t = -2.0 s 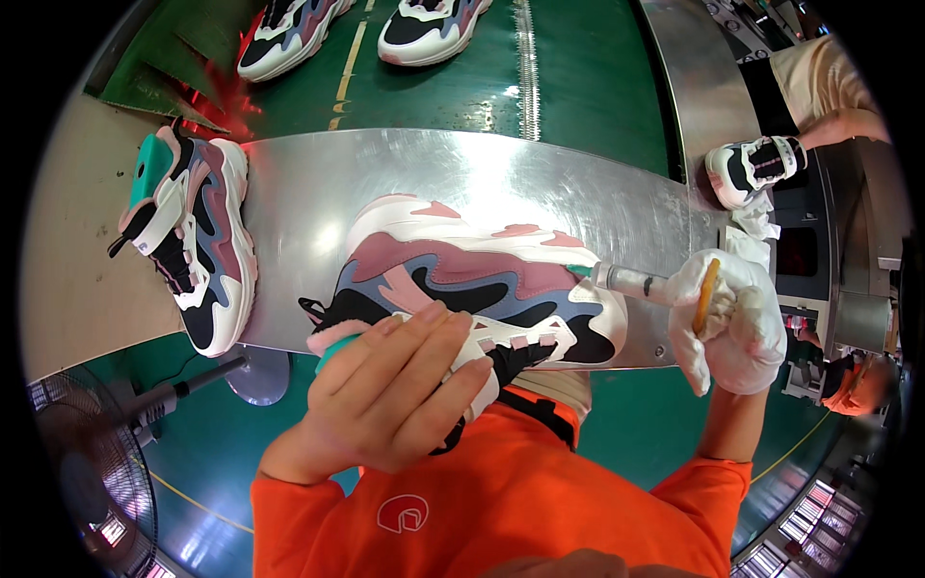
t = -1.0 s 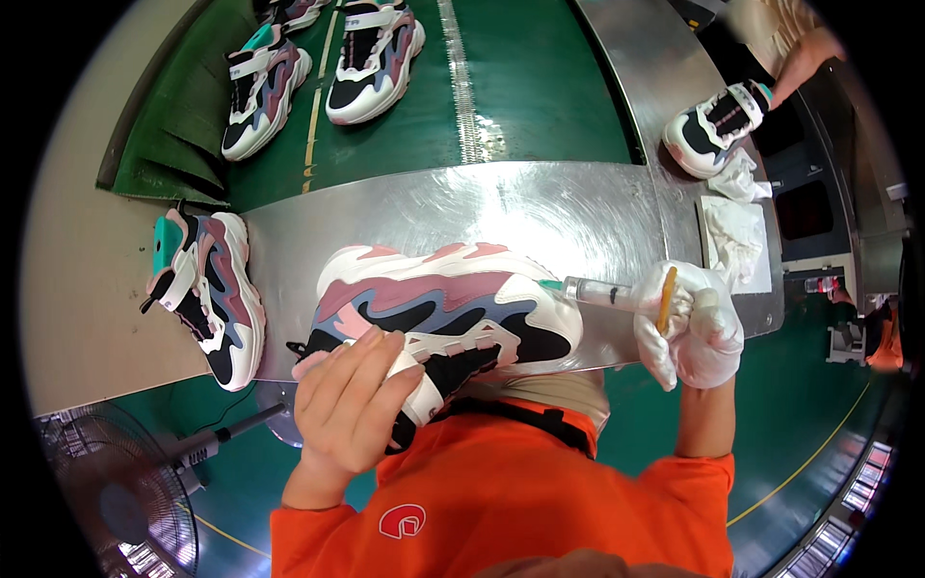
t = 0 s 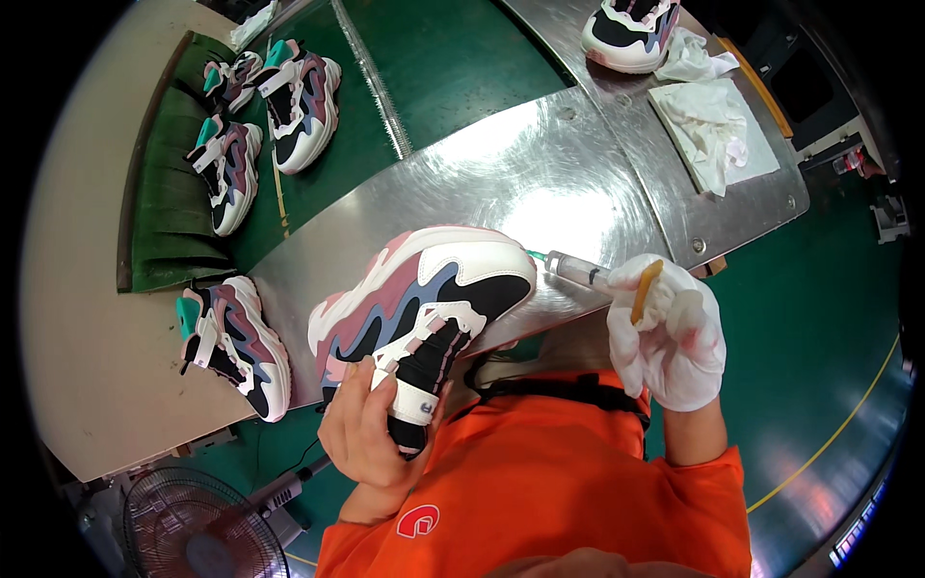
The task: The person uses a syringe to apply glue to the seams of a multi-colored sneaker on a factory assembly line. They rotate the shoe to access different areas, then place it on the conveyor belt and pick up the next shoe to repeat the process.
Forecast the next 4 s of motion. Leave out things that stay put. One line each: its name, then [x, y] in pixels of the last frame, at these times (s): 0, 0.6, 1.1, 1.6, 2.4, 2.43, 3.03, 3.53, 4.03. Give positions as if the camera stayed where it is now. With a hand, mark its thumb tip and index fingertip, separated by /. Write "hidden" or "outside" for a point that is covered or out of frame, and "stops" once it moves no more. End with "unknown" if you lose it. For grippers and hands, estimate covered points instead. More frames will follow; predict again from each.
multi-colored sneaker with teal last: [415, 318] [410, 289] [410, 259] [409, 252] [352, 339] [353, 339] [408, 255] [407, 240] [375, 233]
glue syringe with green tip: [585, 273] [559, 280] [540, 287] [541, 283] [501, 71] [520, 71] [598, 91] [484, 62] [358, 109]
left hand: [430, 389]/[384, 376] [402, 355]/[346, 314] [385, 309]/[336, 258] [378, 324]/[335, 241] [345, 333]/[328, 200] [331, 329]/[310, 200] [356, 157]/[379, 80] [363, 140]/[386, 70] [292, 162]/[314, 104]
right hand: [712, 324]/[610, 280] [586, 417]/[576, 322] [550, 409]/[537, 336] [553, 404]/[543, 327] [437, 152]/[477, 82] [471, 155]/[509, 87] [848, 208]/[688, 111] [847, 174]/[591, 70] [586, 128]/[440, 118]

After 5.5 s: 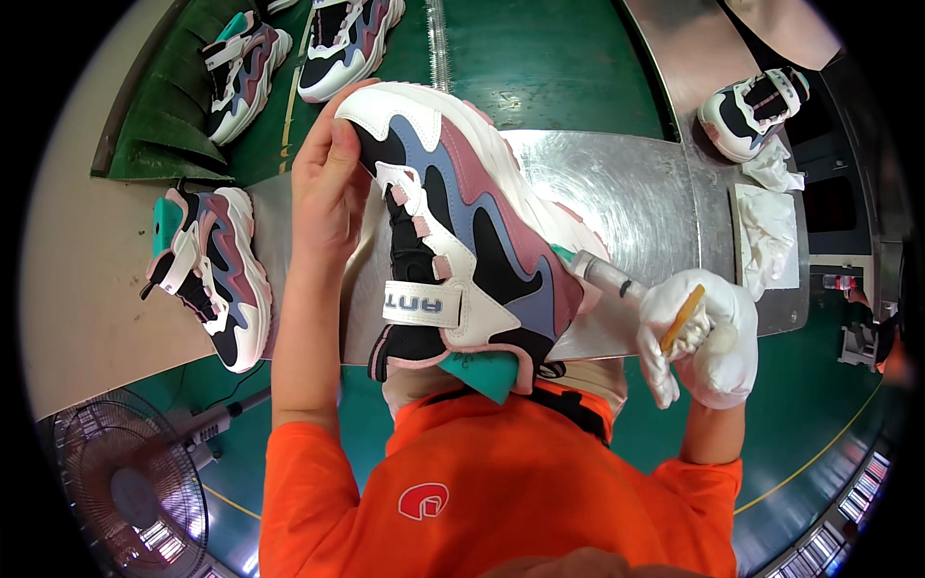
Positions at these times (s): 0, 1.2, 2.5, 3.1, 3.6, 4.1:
multi-colored sneaker with teal last: [462, 246] [464, 239] [434, 201] [408, 243] [438, 264] [457, 264]
glue syringe with green tip: [610, 279] [632, 305] [622, 273] [612, 266] [618, 269] [622, 287]
left hand: [342, 118]/[372, 86] [342, 118]/[369, 107] [381, 174]/[363, 144] [325, 274]/[331, 261] [385, 350]/[398, 343] [404, 356]/[414, 341]
right hand: [686, 379]/[647, 314] [683, 417]/[663, 339] [643, 370]/[643, 306] [619, 370]/[633, 304] [623, 369]/[623, 300] [616, 379]/[619, 315]

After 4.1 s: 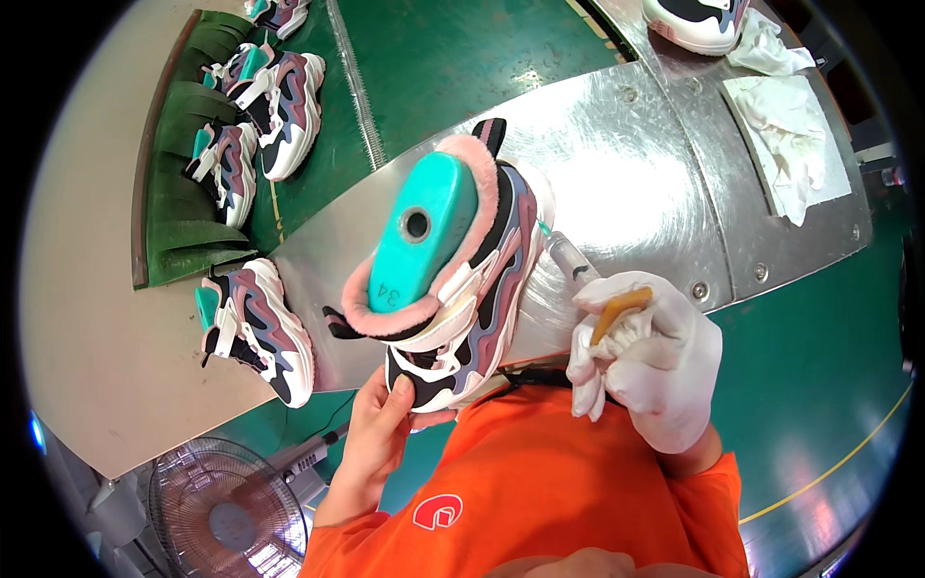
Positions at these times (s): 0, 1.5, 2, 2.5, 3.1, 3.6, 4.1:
multi-colored sneaker with teal last: [445, 275] [463, 314] [458, 312] [451, 315] [448, 321] [460, 316] [459, 318]
glue syringe with green tip: [574, 264] [600, 230] [617, 228] [645, 171] [636, 207] [732, 212] [557, 172]
left hand: [404, 374]/[428, 356] [411, 347]/[426, 315] [412, 347]/[431, 307] [413, 353]/[431, 318] [416, 359]/[426, 327] [409, 348]/[423, 318] [411, 353]/[425, 320]
right hand: [586, 377]/[580, 298] [600, 290]/[602, 282] [576, 279]/[605, 289] [615, 270]/[594, 253] [618, 334]/[614, 269] [691, 303]/[705, 280] [574, 258]/[587, 267]

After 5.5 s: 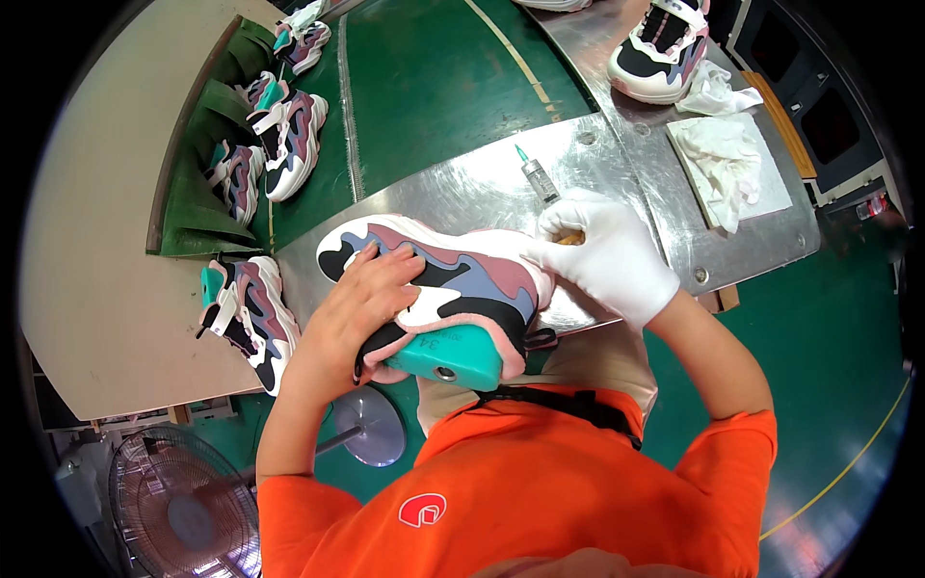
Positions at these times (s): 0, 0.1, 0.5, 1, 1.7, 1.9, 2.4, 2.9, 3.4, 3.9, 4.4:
glue syringe with green tip: [539, 181] [534, 183] [532, 188] [527, 160] [735, 255] [705, 270] [579, 285] [574, 283] [573, 288] [588, 286] [549, 201]
left hand: [400, 350]/[419, 292] [402, 349]/[420, 293] [404, 348]/[421, 290] [400, 347]/[420, 293] [401, 346]/[421, 290] [404, 341]/[418, 298] [407, 334]/[419, 295] [409, 335]/[419, 296] [405, 337]/[419, 295] [405, 340]/[420, 294] [410, 364]/[419, 311]
right hand: [535, 250]/[549, 246] [534, 252]/[546, 251] [534, 252]/[541, 251] [511, 219]/[515, 229] [703, 317]/[724, 245] [708, 335]/[714, 278] [697, 354]/[620, 306] [680, 351]/[611, 306] [658, 363]/[608, 308] [680, 358]/[625, 309] [558, 288]/[555, 224]

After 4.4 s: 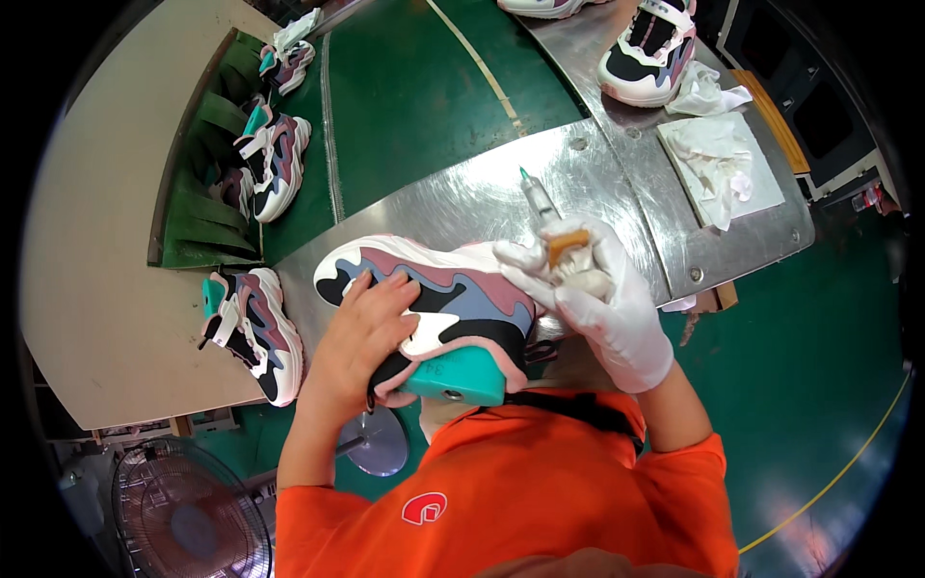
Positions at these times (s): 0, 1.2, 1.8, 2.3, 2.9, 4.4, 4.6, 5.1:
multi-colored sneaker with teal last: [434, 315] [382, 158] [395, 150] [403, 191] [323, 122] [300, 163] stops
glue syringe with green tip: [541, 205] [686, 217] [645, 157] [560, 87] [697, 199] hidden [656, 236] [323, 288]
multi-colored sneaker with teal last: [546, 7] [546, 7] [546, 7] [546, 7] [546, 7] [373, 270] [364, 304] [353, 333]
left hand: [410, 370]/[417, 317] [352, 164]/[327, 142] [384, 134]/[350, 117] [415, 184]/[354, 147] [319, 101]/[288, 103] [394, 272]/[357, 189] [365, 336]/[343, 309] [362, 383]/[360, 364]
right hand: [552, 290]/[547, 228] [649, 240]/[683, 208] [600, 188]/[631, 153] [492, 122]/[544, 90] [636, 223]/[674, 202] [689, 200]/[702, 182] [636, 268]/[651, 245] [325, 268]/[351, 278]

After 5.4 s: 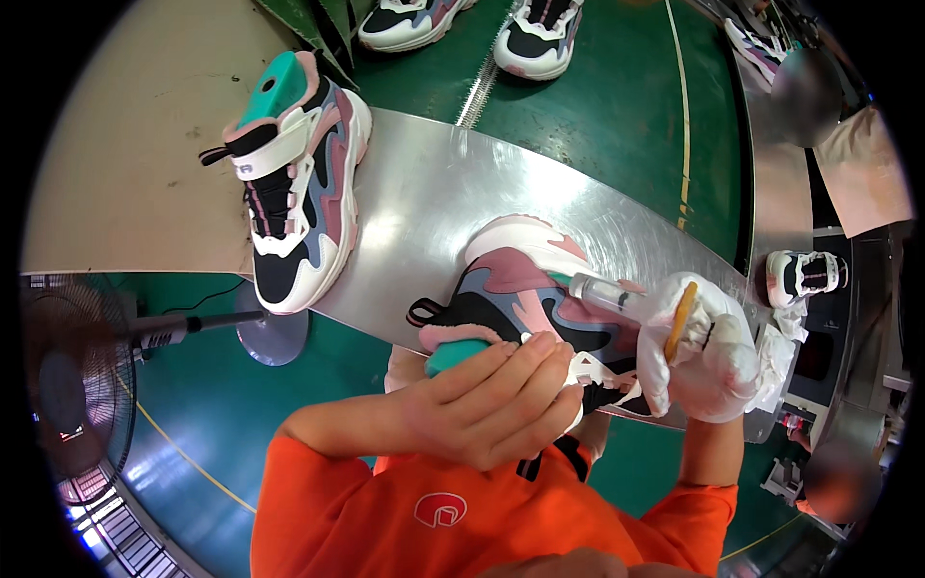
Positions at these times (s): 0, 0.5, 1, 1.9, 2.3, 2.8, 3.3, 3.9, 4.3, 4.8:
glue syringe with green tip: [610, 296] [625, 300] [659, 319] [707, 345] [716, 359] [719, 376] [709, 397] [696, 409] [671, 399] [638, 381]
multi-colored sneaker with teal last: [538, 318] [541, 323] [556, 318] [596, 324] [609, 336] [619, 351] [612, 359] [628, 365] [660, 357] [654, 321]
left hand: [550, 400]/[566, 386] [550, 405]/[563, 391] [553, 387]/[566, 385] [540, 383]/[558, 374] [535, 374]/[549, 368] [532, 383]/[539, 371] [527, 402]/[552, 387] [538, 398]/[570, 378] [565, 384]/[603, 331] [570, 335]/[604, 241]
right hand: [732, 357]/[641, 313] [712, 367]/[659, 320] [738, 379]/[697, 339] [786, 396]/[731, 366] [788, 409]/[732, 378] [781, 422]/[726, 391] [747, 453]/[707, 409] [694, 478]/[689, 431] [628, 488]/[663, 435] [584, 471]/[623, 424]

